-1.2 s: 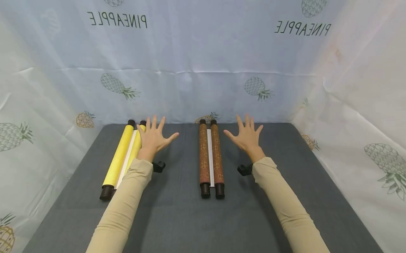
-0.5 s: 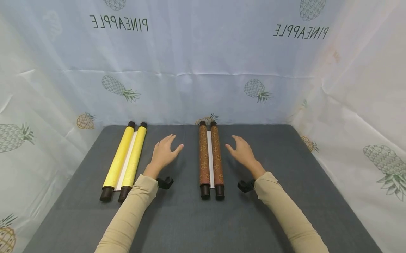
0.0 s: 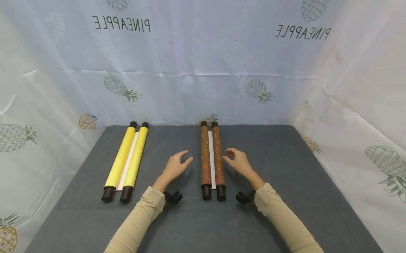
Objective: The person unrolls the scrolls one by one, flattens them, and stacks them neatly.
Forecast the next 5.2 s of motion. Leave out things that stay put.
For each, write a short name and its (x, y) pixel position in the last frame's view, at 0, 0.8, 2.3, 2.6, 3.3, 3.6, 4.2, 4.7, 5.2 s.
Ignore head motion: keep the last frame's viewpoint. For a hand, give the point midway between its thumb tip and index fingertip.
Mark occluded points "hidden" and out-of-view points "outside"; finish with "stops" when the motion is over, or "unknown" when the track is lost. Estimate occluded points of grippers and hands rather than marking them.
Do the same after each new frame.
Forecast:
left hand: (189, 156) (205, 168) (199, 171) (198, 171) (196, 170) (195, 171) (193, 171) stops
right hand: (225, 155) (221, 164) (224, 168) (223, 168) (227, 168) (228, 168) (228, 168) (231, 168) (233, 168)

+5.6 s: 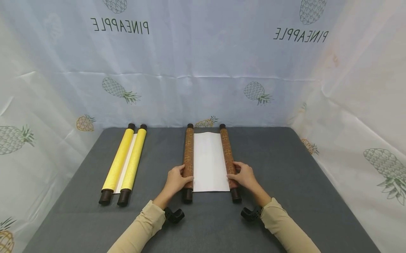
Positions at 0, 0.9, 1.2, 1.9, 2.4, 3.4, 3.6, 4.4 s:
left hand: (187, 172) (183, 172) (182, 173) (179, 173) (176, 174) (173, 175) (172, 175) (169, 174)
right hand: (231, 171) (235, 170) (236, 171) (239, 171) (240, 172) (242, 172) (243, 172) (245, 173)

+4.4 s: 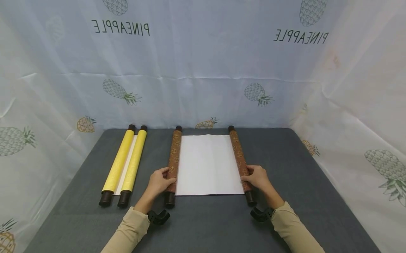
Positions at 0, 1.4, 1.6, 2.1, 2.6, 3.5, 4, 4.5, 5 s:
left hand: (169, 175) (165, 174) (165, 173) (165, 174) (164, 173) (162, 173) (160, 173) (161, 174) (158, 173)
right hand: (245, 174) (251, 174) (251, 173) (252, 174) (254, 173) (257, 172) (258, 172) stops

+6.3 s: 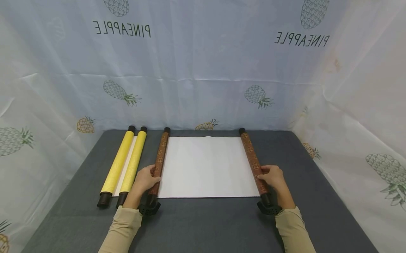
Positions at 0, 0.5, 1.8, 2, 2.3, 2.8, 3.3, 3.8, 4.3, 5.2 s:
left hand: (154, 173) (153, 174) (149, 172) (148, 172) (147, 171) stops
right hand: (263, 174) (264, 174) (266, 174) (266, 174) (265, 174) (266, 174) (267, 174) (269, 174) (271, 174) (274, 173)

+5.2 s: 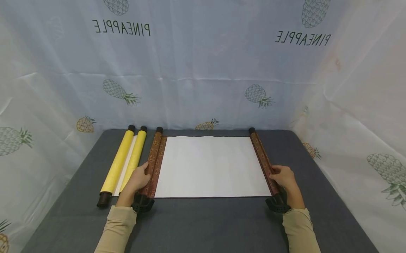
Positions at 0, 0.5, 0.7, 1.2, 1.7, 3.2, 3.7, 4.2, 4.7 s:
left hand: (145, 170) (145, 170) (145, 170) (145, 170) (145, 170) (143, 168) (123, 163) (106, 167) (100, 177)
right hand: (274, 173) (276, 172) (277, 173) (278, 173) (279, 172) (281, 172) (240, 172) (181, 186) (141, 186)

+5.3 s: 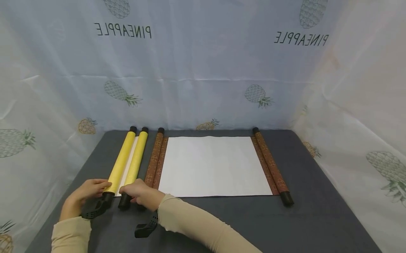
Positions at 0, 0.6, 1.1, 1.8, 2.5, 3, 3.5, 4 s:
yellow scroll: (128, 164) (128, 162) (130, 157) (134, 143) (168, 120) (189, 115) (197, 114) (200, 115)
left hand: (105, 183) (112, 183) (116, 179) (131, 168) (166, 153) (187, 149) (193, 147) (195, 146)
right hand: (120, 193) (116, 192) (124, 182) (141, 170) (177, 159) (197, 154) (202, 153) (205, 152)

